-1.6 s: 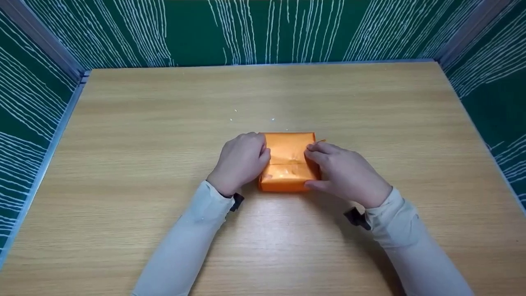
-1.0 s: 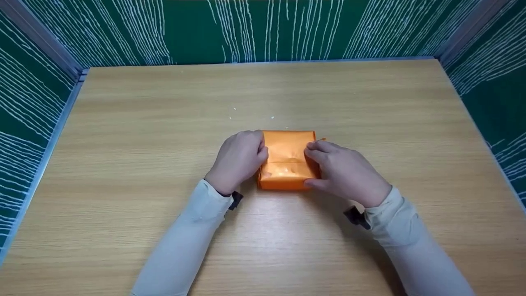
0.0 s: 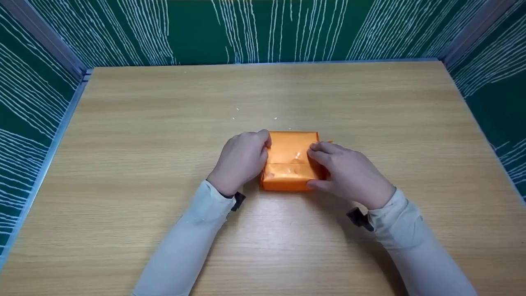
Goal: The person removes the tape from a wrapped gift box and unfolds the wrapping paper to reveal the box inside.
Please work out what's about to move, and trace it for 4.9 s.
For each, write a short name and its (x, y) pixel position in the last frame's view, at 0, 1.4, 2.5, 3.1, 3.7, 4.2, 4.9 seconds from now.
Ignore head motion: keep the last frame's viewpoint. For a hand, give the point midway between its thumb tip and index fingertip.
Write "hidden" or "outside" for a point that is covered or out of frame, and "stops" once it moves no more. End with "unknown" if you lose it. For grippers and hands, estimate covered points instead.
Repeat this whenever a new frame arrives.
left hand: (276, 144) (273, 145) (282, 142) (283, 166) (278, 168) (279, 171) (280, 173)

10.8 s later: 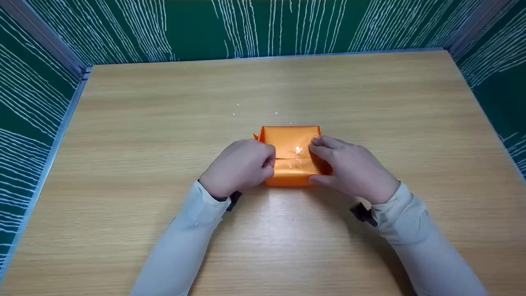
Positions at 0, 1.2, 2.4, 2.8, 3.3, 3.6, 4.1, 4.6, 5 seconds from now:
left hand: (274, 166) (275, 161) (271, 161) (272, 159) (264, 157) (257, 158) (250, 158) (252, 153) (293, 150)

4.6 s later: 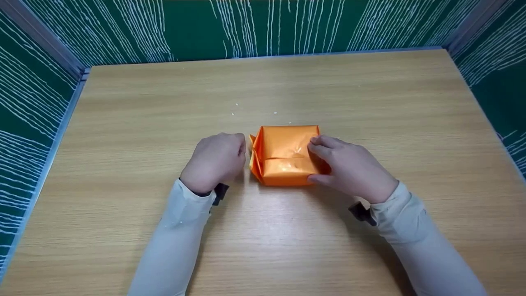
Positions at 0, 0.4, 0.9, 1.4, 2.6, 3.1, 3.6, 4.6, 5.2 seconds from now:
left hand: (251, 152) (291, 149) (298, 158) stops
right hand: (320, 162) (319, 162) (319, 162) (320, 162) (301, 169) (304, 171) (304, 167) (309, 163) (309, 164)

